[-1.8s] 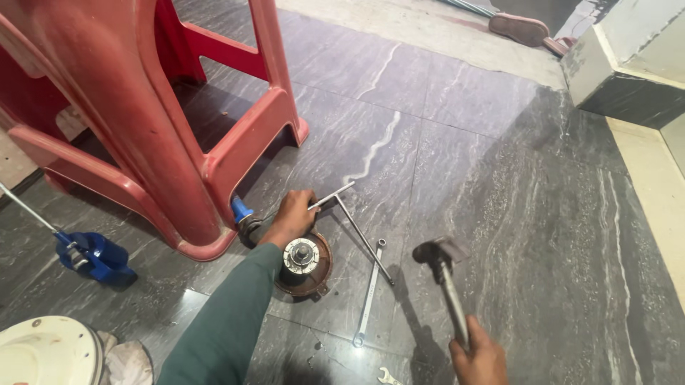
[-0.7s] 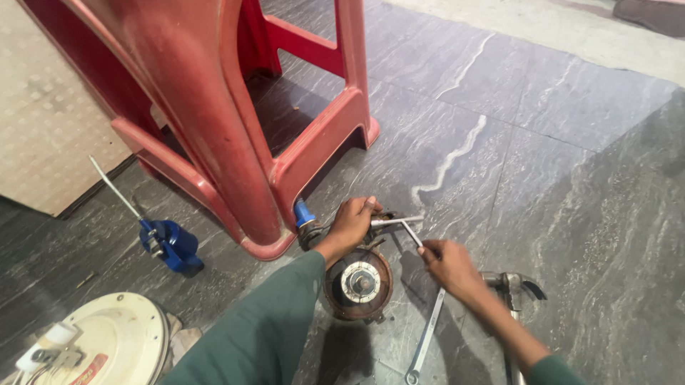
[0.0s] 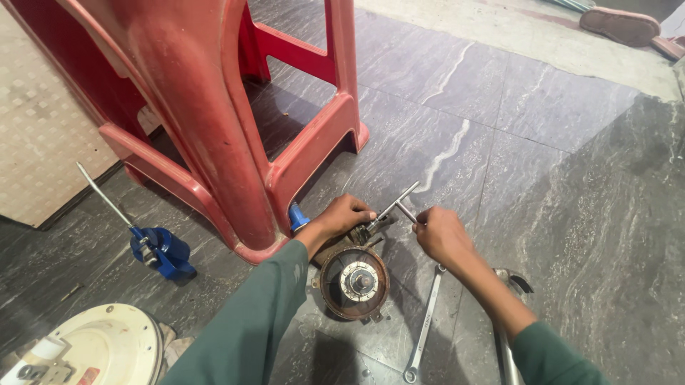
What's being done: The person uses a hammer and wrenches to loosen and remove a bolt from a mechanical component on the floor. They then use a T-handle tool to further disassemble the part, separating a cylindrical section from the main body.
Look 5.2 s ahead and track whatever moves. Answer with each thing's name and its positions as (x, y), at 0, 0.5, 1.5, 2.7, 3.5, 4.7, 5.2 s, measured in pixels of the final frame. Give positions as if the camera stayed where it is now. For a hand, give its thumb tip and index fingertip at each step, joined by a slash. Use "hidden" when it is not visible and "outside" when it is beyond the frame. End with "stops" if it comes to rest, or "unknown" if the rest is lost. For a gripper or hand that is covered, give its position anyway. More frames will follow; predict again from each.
T-handle socket wrench: (407, 212) (405, 208) (390, 204) (417, 212) (411, 209) (436, 259) (458, 277)
rusty pump assembly with blue nozzle: (351, 273) (354, 271) (354, 271) (355, 265) (354, 267) (370, 271) (367, 269)
left hand: (374, 218)/(373, 215) (374, 220)/(371, 214) (370, 215)/(373, 210) (355, 217)/(368, 213) (355, 216)/(367, 218) (398, 237)/(412, 232) (400, 256)/(413, 243)
right hand: (416, 225)/(418, 224) (426, 221)/(424, 217) (415, 191)/(413, 191) (432, 224)/(445, 237) (431, 228)/(433, 225) (447, 293)/(448, 292) (466, 309)/(466, 308)

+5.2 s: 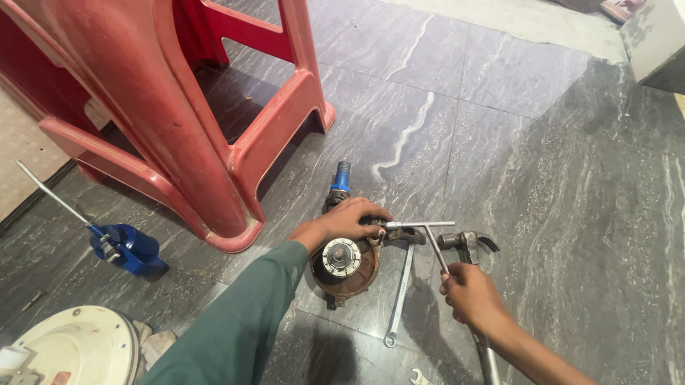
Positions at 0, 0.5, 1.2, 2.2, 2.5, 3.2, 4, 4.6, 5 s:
T-handle socket wrench: (435, 246) (434, 222) (434, 228) (421, 235) (413, 233) (428, 242) (430, 231) (423, 234) (441, 237)
left hand: (378, 232)/(389, 218) (381, 236)/(389, 218) (383, 234)/(388, 222) (386, 235)/(382, 215) (388, 236)/(382, 216) (390, 241)/(393, 218) (393, 222)/(399, 227) (401, 238)/(404, 231) (398, 235)/(401, 229)
right hand: (444, 275)/(444, 275) (438, 229)/(436, 230) (442, 226)/(447, 231) (421, 250)/(435, 240) (437, 247)/(437, 244) (426, 241)/(433, 239) (436, 231)/(432, 231) (437, 233)/(433, 226) (476, 250)/(486, 259)

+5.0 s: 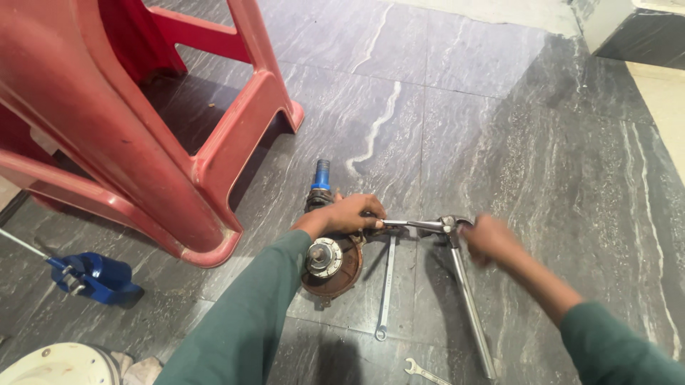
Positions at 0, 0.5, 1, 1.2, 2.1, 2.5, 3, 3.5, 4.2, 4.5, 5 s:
claw hammer with steel handle: (462, 283) (464, 279) (482, 287) (509, 284) (466, 277) (460, 273) (461, 273) (461, 290) stops
T-handle socket wrench: (423, 225) (413, 227) (397, 227) (401, 228) (400, 222) (398, 218) (398, 217) (406, 214) (405, 216) (409, 216) (389, 208)
rusty pump assembly with blue nozzle: (332, 248) (326, 251) (318, 251) (319, 253) (320, 253) (318, 254) (319, 252) (323, 252) (332, 255) (336, 256) (337, 245)
left hand: (380, 227)/(383, 220) (375, 229)/(379, 222) (368, 228)/(371, 222) (369, 228)/(372, 222) (366, 222)/(370, 215) (364, 221)/(368, 214) (361, 218)/(366, 212) (365, 218)/(369, 211) (391, 201)/(387, 208) (393, 227)/(399, 218) (378, 213)/(377, 202)
right hand: (458, 232)/(469, 241) (446, 276)/(449, 276) (459, 291)/(461, 287) (478, 286)/(482, 286) (450, 285)/(455, 281) (446, 285)/(450, 283) (443, 284)/(444, 278) (465, 217)/(465, 243) (414, 219)/(418, 219) (415, 216)/(424, 217) (392, 220)/(416, 221)

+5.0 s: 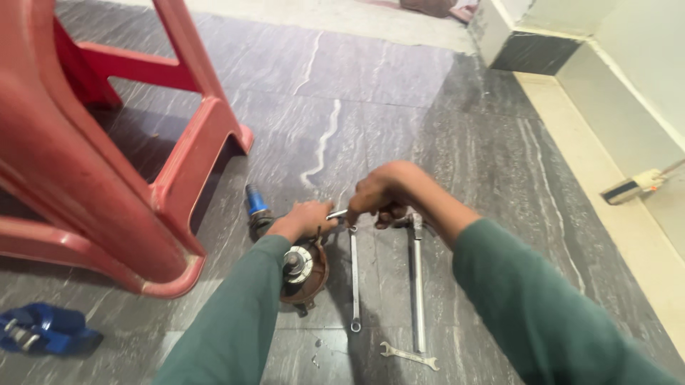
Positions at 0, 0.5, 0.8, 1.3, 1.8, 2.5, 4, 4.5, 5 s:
T-handle socket wrench: (345, 213) (352, 209) (354, 208) (359, 212) (372, 217) (376, 223) (375, 238) (378, 235) (380, 244)
rusty pump assembly with blue nozzle: (300, 259) (302, 264) (302, 266) (303, 273) (314, 270) (312, 266) (301, 264) (296, 253) (298, 255)
left hand: (335, 222)/(332, 212) (340, 224)/(320, 224) (332, 237)/(319, 226) (327, 239)/(321, 229) (336, 240)/(328, 231) (333, 237)/(330, 229) (331, 234)/(330, 229) (282, 187)/(270, 186) (288, 185)/(277, 183)
right hand: (348, 223)/(370, 221) (372, 205)/(372, 213) (375, 211)/(371, 216) (379, 216)/(377, 220) (391, 223)/(398, 231) (399, 248)/(405, 246) (402, 268)/(404, 265) (401, 258)/(406, 257) (401, 273)/(410, 273)

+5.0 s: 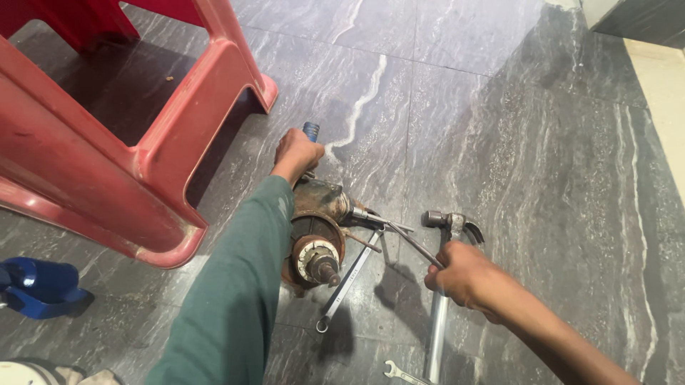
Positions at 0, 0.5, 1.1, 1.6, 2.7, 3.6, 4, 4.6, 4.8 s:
T-handle socket wrench: (409, 240) (407, 241) (398, 248) (381, 253) (375, 232) (370, 208) (375, 220) (385, 223) (378, 220)
rusty pump assembly with blue nozzle: (318, 231) (316, 232) (316, 228) (310, 229) (292, 214) (289, 209) (295, 224) (298, 238) (294, 234)
left hand: (317, 153)/(305, 149) (316, 156)/(309, 156) (313, 154)/(307, 156) (308, 155)/(303, 154) (300, 153)/(274, 133) (286, 152)/(255, 134) (291, 166)/(262, 145) (300, 189)/(291, 167) (309, 207)/(316, 181)
right hand: (429, 278)/(439, 278) (429, 282)/(436, 282) (405, 303)/(414, 305) (370, 304)/(377, 308) (361, 276)/(369, 290) (362, 258)/(377, 265) (376, 269)/(382, 280) (404, 261)/(396, 268) (396, 247)/(390, 253)

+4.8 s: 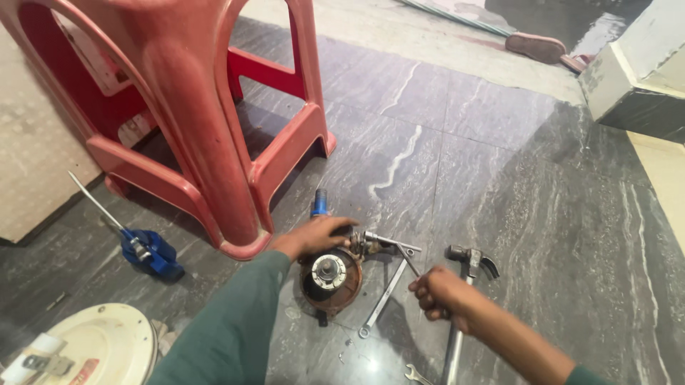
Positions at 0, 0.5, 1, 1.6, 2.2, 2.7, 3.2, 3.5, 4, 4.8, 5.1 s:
T-handle socket wrench: (407, 258) (408, 238) (406, 224) (405, 218) (408, 228) (398, 235) (400, 239) (396, 230) (409, 218) (411, 221) (407, 213)
left hand: (348, 242)/(355, 221) (358, 245)/(373, 229) (353, 242)/(365, 230) (354, 240)/(367, 228) (355, 242)/(367, 233) (360, 249)/(365, 234) (365, 251)/(366, 233) (369, 250)/(373, 232) (364, 247)/(373, 232) stops
right hand: (422, 283)/(416, 288) (420, 233)/(418, 238) (414, 188)/(425, 209) (423, 172)/(419, 196) (427, 183)/(426, 203) (421, 186)/(419, 200) (417, 193)/(420, 204) (412, 193)/(417, 201) (423, 179)/(414, 192) (411, 156)/(415, 180) (410, 155)/(412, 175)

